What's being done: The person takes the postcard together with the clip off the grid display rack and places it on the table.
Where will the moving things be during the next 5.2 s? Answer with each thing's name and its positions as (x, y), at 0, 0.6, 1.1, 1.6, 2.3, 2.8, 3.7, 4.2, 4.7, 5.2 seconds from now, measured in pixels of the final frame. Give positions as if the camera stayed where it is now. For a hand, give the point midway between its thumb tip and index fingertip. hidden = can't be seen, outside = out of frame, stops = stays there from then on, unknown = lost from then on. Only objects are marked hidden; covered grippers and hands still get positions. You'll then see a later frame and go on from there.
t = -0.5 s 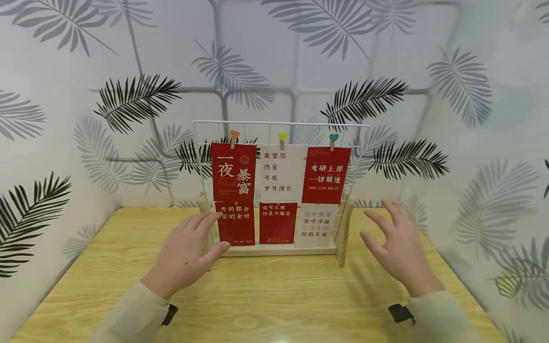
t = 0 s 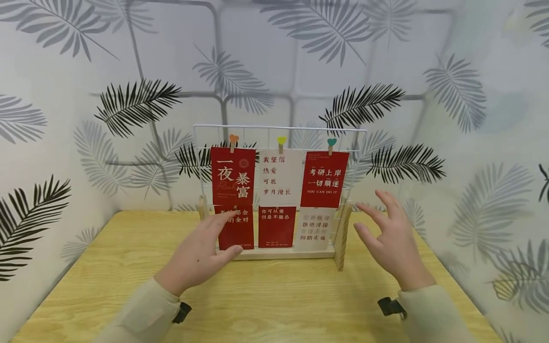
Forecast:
left hand: (244, 224) (258, 216) (268, 207) (279, 201) (290, 197) (298, 192) (310, 189) stops
right hand: (352, 211) (349, 196) (349, 187) (348, 172) (338, 150) (331, 143) stops

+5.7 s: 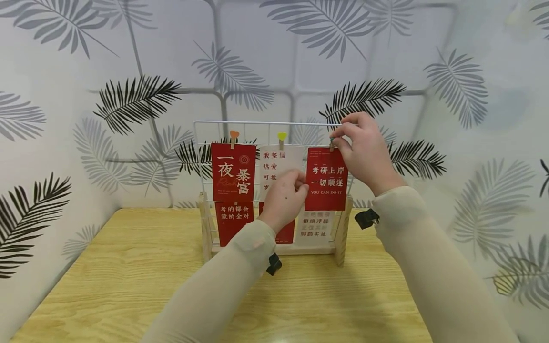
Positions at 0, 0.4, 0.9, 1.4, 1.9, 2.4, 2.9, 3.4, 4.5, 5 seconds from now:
red postcard reading YOU CAN DO IT: (327, 179) (327, 179) (326, 182) (327, 186) (326, 191) (326, 198) (324, 208) (322, 222) (320, 253) (322, 263)
teal heart clip: (332, 144) (332, 144) (334, 142) (339, 140) (346, 143) (356, 152) (363, 167) (369, 187) (371, 230) (365, 246)
left hand: (307, 183) (307, 183) (306, 185) (306, 189) (306, 194) (306, 201) (304, 211) (304, 223) (302, 251) (305, 260)
right hand: (331, 141) (331, 141) (333, 139) (338, 137) (345, 139) (356, 148) (362, 166) (367, 185) (369, 221) (361, 236)

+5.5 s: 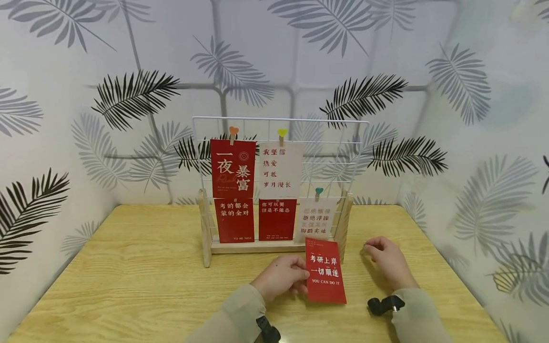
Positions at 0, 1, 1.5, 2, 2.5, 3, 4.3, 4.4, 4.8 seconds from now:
left hand: (308, 264) (307, 270) (305, 264) (305, 258) (300, 249) (298, 243) (281, 220) (278, 217) (271, 209)
right hand: (358, 239) (359, 240) (360, 232) (359, 225) (356, 221) (352, 218) (326, 195) (325, 193) (319, 180)

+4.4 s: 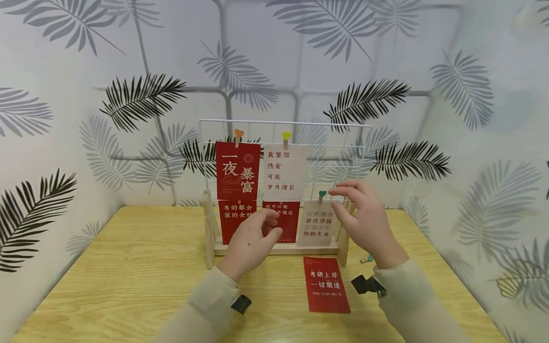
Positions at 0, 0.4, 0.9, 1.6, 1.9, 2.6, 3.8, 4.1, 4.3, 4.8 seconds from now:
left hand: (281, 219) (275, 211) (270, 200) (265, 182) (266, 179) (271, 179) (269, 176) stops
right hand: (328, 196) (323, 183) (314, 166) (302, 150) (294, 141) (288, 137) (288, 137) (288, 138) (288, 139) (291, 135)

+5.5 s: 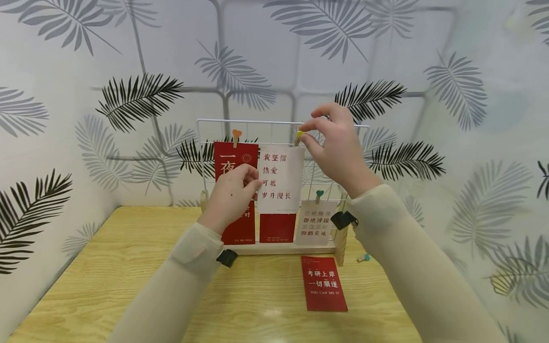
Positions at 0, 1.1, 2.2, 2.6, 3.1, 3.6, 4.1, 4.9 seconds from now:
white postcard with red writing: (280, 179) (281, 209) (277, 239) (276, 255) (277, 267) (277, 275) (277, 278) (279, 281)
yellow heart clip: (298, 137) (324, 173) (349, 211) (357, 222) (368, 232) (368, 245) (366, 257) (366, 260)
left hand: (263, 180) (265, 207) (261, 235) (262, 248) (265, 259) (264, 265) stops
right hand: (301, 137) (324, 172) (347, 207) (354, 217) (363, 225) (362, 238) (361, 250) (362, 251)

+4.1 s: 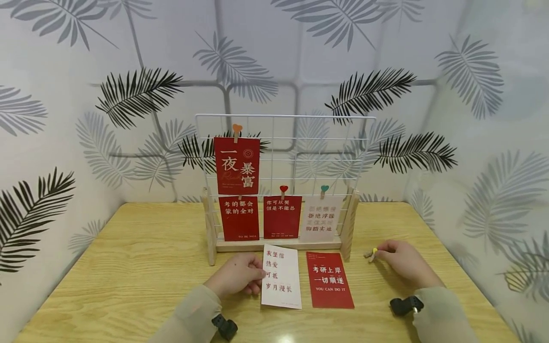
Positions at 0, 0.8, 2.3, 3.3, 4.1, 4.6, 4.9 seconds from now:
left hand: (267, 266) (267, 267) (270, 253) (261, 238) (252, 229) (242, 216) (235, 208)
right hand: (368, 246) (369, 247) (351, 232) (323, 221) (305, 201) (292, 187) (285, 179)

